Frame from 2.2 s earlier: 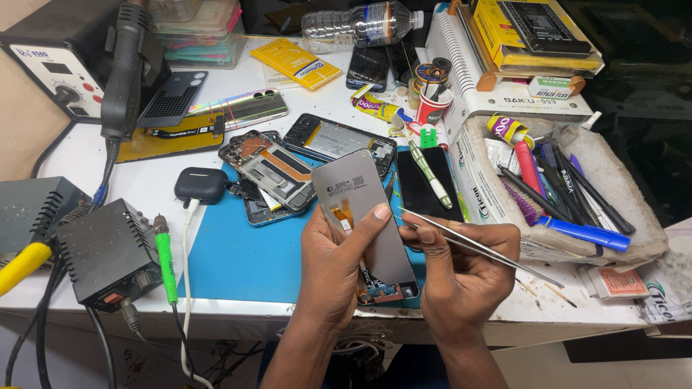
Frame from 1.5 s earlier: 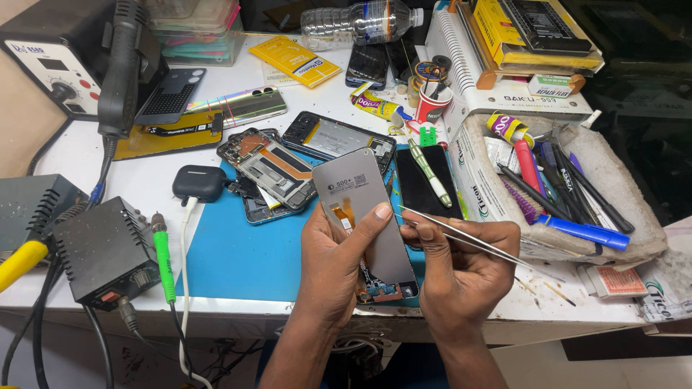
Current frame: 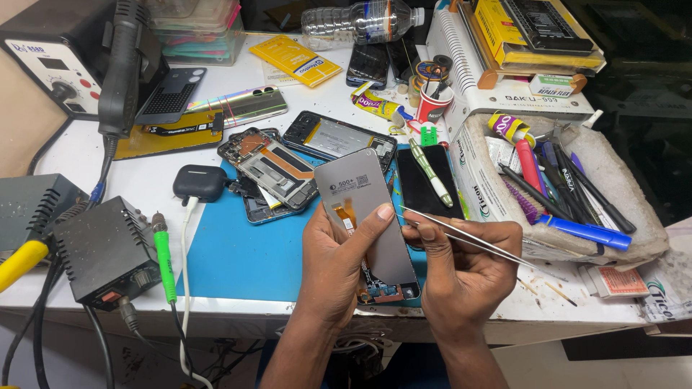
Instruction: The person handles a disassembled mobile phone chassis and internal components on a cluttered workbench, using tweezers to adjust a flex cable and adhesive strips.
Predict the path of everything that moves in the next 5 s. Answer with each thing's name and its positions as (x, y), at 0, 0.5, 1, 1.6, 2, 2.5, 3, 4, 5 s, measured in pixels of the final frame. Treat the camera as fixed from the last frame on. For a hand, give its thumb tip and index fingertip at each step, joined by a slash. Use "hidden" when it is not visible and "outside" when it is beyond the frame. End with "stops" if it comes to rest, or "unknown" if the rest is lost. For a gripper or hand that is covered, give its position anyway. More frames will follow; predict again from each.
metal tweezers: (481, 243) (481, 241) (482, 242) (483, 241) (483, 229) (482, 227) (483, 224) (484, 232) (485, 237)
right hand: (427, 225)/(461, 224) (428, 223)/(462, 222) (430, 224)/(466, 224) (428, 223)/(463, 224) (437, 218)/(462, 215) (439, 218)/(461, 214) (444, 217)/(462, 212) (437, 221)/(465, 217) (432, 220)/(464, 221)

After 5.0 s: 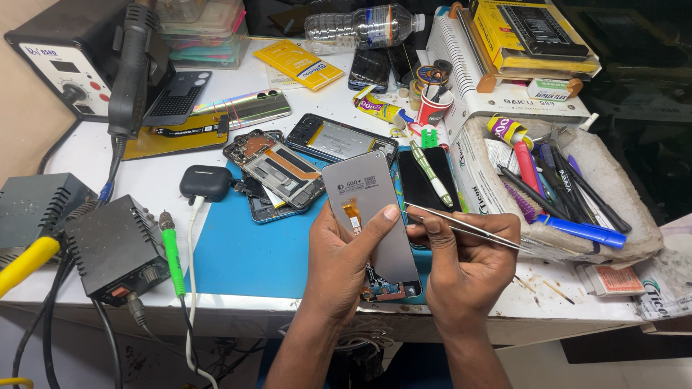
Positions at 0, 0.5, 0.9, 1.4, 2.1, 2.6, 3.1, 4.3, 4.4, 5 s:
metal tweezers: (484, 234) (486, 235) (485, 237) (486, 239) (485, 238) (485, 237) (484, 233) (449, 209) (437, 200) (496, 198)
right hand: (432, 218)/(463, 219) (432, 220)/(465, 220) (431, 220)/(464, 220) (434, 220)/(466, 222) (433, 218)/(465, 220) (433, 219)/(465, 220) (431, 218)/(465, 219) (415, 219)/(408, 210) (405, 224)/(401, 212) (501, 178)/(473, 206)

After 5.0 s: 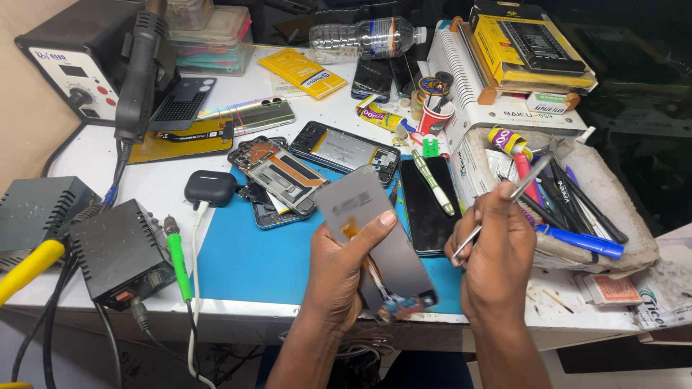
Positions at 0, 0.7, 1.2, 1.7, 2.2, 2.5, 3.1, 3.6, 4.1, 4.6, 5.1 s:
metal tweezers: (500, 207) (479, 246) (478, 251) (476, 254) (476, 258) (475, 256) (473, 259) stops
left hand: (388, 219)/(384, 208) (388, 230)/(386, 220) stops
right hand: (505, 189)/(477, 215) (441, 232)/(451, 228) (436, 235)/(447, 232) (435, 235)/(445, 234) (437, 239)/(447, 236) stops

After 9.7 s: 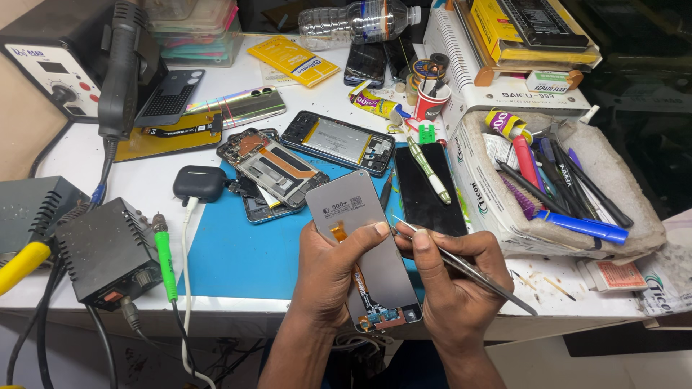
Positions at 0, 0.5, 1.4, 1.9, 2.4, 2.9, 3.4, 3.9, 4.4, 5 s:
grey-backed phone display panel: (364, 252) (365, 252) (366, 254) (355, 269) (315, 296) (348, 260) (347, 261) (347, 254) (353, 261) (348, 255)
metal tweezers: (464, 267) (463, 265) (465, 266) (494, 251) (485, 254) (484, 253) (427, 223) (475, 188) (462, 211) (454, 260)
left hand: (379, 230)/(379, 220) (382, 231)/(383, 221) (384, 232)/(384, 220) (351, 219)/(364, 229) (267, 226)/(352, 260) (330, 204)/(351, 210) (350, 205)/(362, 209) (343, 200)/(363, 206) (357, 205)/(372, 207) (351, 207)/(364, 209)
right hand: (422, 239)/(437, 243) (422, 239)/(437, 241) (424, 239)/(438, 243) (462, 226)/(476, 224) (447, 222)/(460, 228) (459, 231)/(457, 232) (379, 246)/(385, 235) (449, 195)/(451, 174) (416, 211)/(424, 198) (412, 234)/(429, 236)

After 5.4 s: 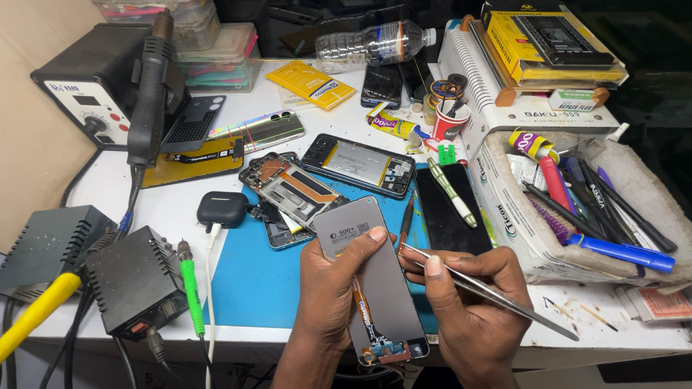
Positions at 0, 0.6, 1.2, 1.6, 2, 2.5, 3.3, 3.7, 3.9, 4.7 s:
left hand: (375, 233)/(382, 231) (383, 233)/(386, 234) (384, 234)/(388, 235) (385, 236)/(389, 237) stops

